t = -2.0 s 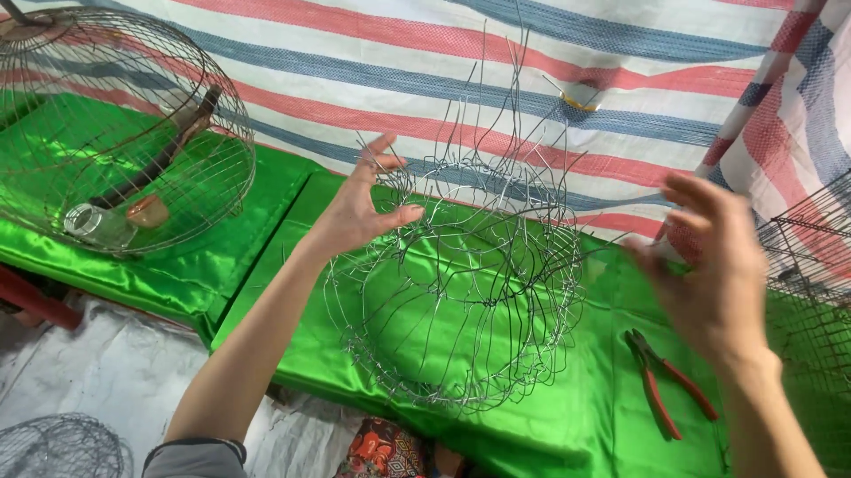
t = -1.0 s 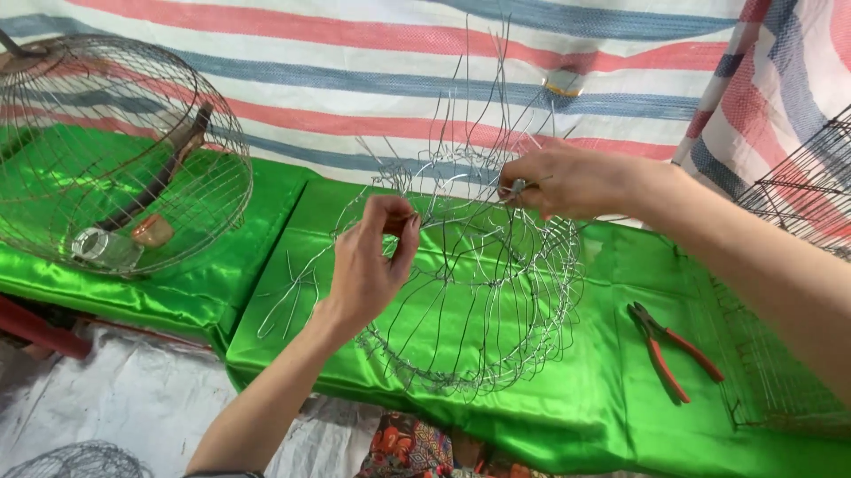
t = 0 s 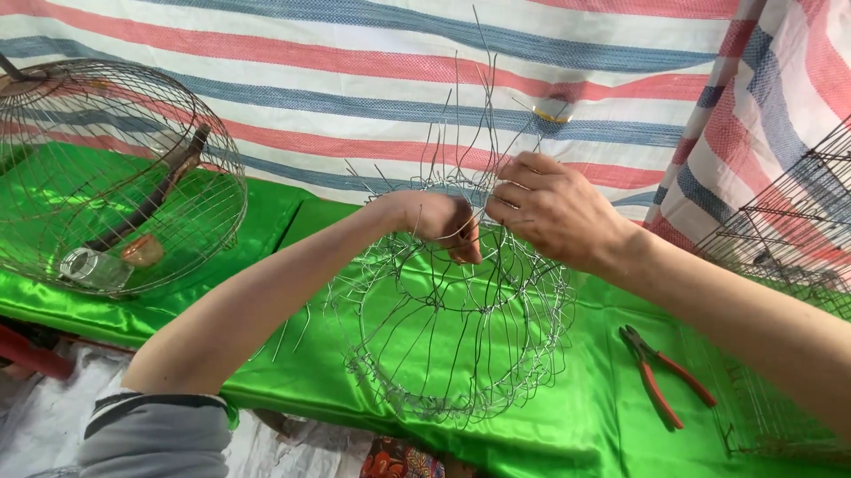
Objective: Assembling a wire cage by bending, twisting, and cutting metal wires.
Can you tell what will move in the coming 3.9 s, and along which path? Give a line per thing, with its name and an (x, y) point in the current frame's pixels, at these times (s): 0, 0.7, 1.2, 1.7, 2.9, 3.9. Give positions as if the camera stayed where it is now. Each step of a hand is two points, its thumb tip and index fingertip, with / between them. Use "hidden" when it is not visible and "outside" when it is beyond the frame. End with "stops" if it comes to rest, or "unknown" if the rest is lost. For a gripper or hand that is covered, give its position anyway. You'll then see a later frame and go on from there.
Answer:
left hand: (480, 268)/(466, 267) (470, 263)/(478, 259) (463, 263)/(473, 267) (447, 257)/(468, 262) (485, 287)/(460, 287) (484, 282)/(486, 281)
right hand: (505, 207)/(504, 212) (497, 248)/(504, 262) (507, 268)/(492, 274) (481, 262)/(475, 283) (542, 320)/(524, 291) (489, 313)/(492, 307)

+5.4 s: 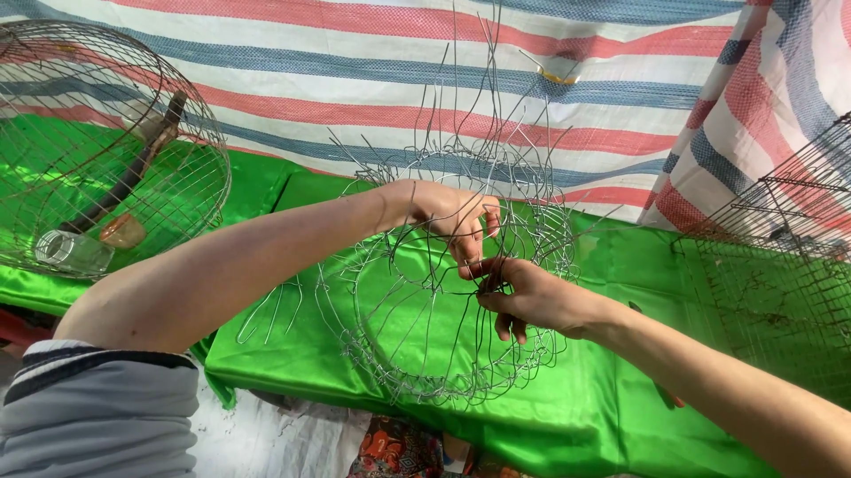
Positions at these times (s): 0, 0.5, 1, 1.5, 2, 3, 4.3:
unfinished silver wire cage: (449, 279) (452, 279) (456, 281) (446, 264) (442, 264) (458, 282) (426, 257)
left hand: (472, 267)/(495, 237) (481, 243)/(479, 234) (455, 213)/(471, 224) (391, 233)/(436, 216) (394, 264)/(463, 244) (425, 193)/(467, 175) (371, 189)/(377, 173)
right hand: (481, 301)/(468, 283) (481, 301)/(469, 279) (485, 310)/(479, 292) (477, 315)/(483, 303) (483, 319)/(488, 301) (519, 299)/(498, 232) (518, 296)/(563, 238)

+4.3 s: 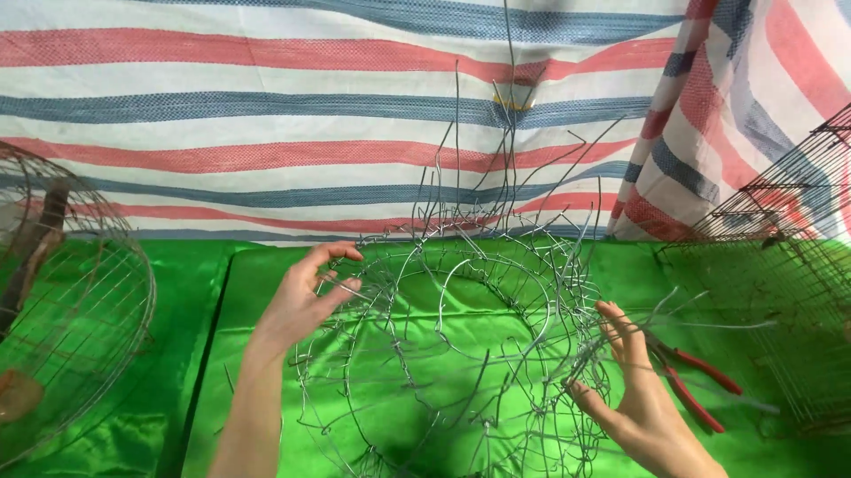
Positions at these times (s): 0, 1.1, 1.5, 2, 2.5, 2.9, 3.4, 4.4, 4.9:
unfinished silver wire cage: (449, 358) (511, 364) (520, 370) (528, 352) (496, 382) (493, 385) (525, 412) (514, 410) (491, 388)
left hand: (360, 285)/(361, 260) (372, 337)/(363, 342) (371, 353)/(364, 356) (355, 335)/(343, 335) (362, 317)/(352, 316) (377, 333)/(364, 307) (436, 311)/(466, 300) (486, 297)/(484, 301) (506, 339)/(477, 336)
right hand: (570, 385)/(600, 304) (632, 325)/(624, 258) (647, 333)/(644, 266) (674, 349)/(687, 292) (629, 355)/(636, 284) (602, 343)/(611, 266) (637, 331)/(612, 303) (603, 286)/(571, 298) (530, 269)/(518, 249)

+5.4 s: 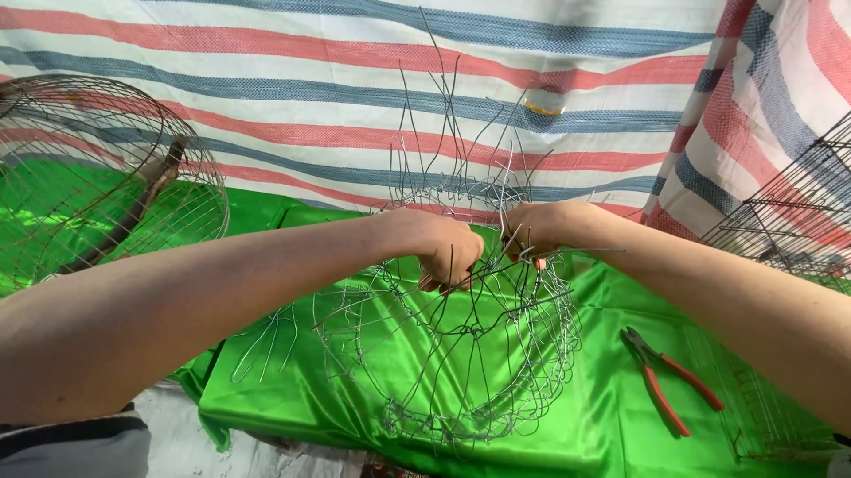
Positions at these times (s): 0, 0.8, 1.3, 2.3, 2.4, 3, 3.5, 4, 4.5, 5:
left hand: (472, 275)/(444, 279) (468, 229)/(472, 227) (473, 215)/(471, 230) (477, 218)/(471, 236) (474, 216)/(470, 233) (501, 219)/(490, 228) (485, 225)/(510, 240) (514, 233)/(501, 249) (511, 238)/(496, 248) (500, 211)/(482, 219)
right hand: (517, 262)/(520, 265) (533, 262)/(522, 257) (513, 261)/(513, 251) (525, 254)/(520, 262) (533, 259)/(525, 265) (525, 237)/(523, 239) (524, 184)/(545, 202) (597, 302)/(610, 315) (537, 218)/(528, 227) (524, 237)/(512, 245)

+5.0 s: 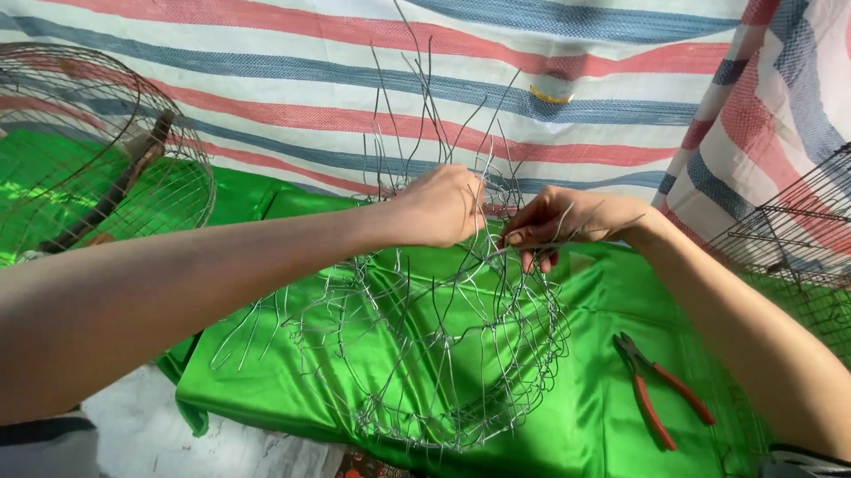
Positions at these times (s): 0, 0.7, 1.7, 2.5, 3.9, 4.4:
left hand: (487, 212)/(468, 219) (507, 227)/(493, 258) (495, 228)/(486, 255) (500, 226)/(492, 248) (460, 243)/(474, 259) (403, 216)/(389, 222)
right hand: (511, 242)/(498, 249) (503, 243)/(497, 251) (502, 244)/(497, 250) (496, 232)/(498, 253) (558, 211)/(532, 208) (542, 286)/(517, 257)

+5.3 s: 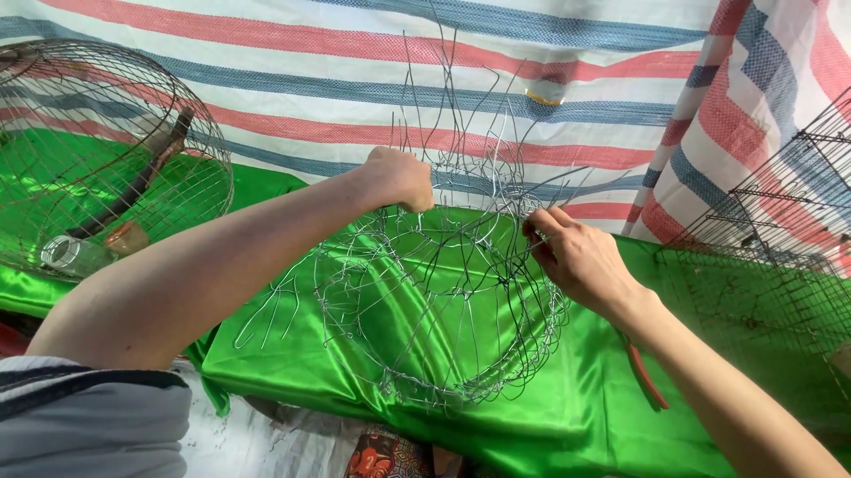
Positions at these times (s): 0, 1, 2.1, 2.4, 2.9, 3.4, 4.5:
red-handled cutting pliers: (644, 349) (636, 344) (589, 269) (570, 247) (557, 230) stops
left hand: (419, 195)/(409, 190) (425, 193)/(379, 201) (423, 200)/(402, 177) (408, 198)/(406, 178) (422, 201)/(424, 196) (409, 196)/(435, 200) (426, 201)/(432, 195)
right hand: (533, 243)/(529, 228) (630, 383)/(655, 357) (615, 291)/(603, 301) (591, 251)/(587, 271) (565, 225)/(550, 240) (567, 217)/(550, 242) (565, 219)/(581, 238)

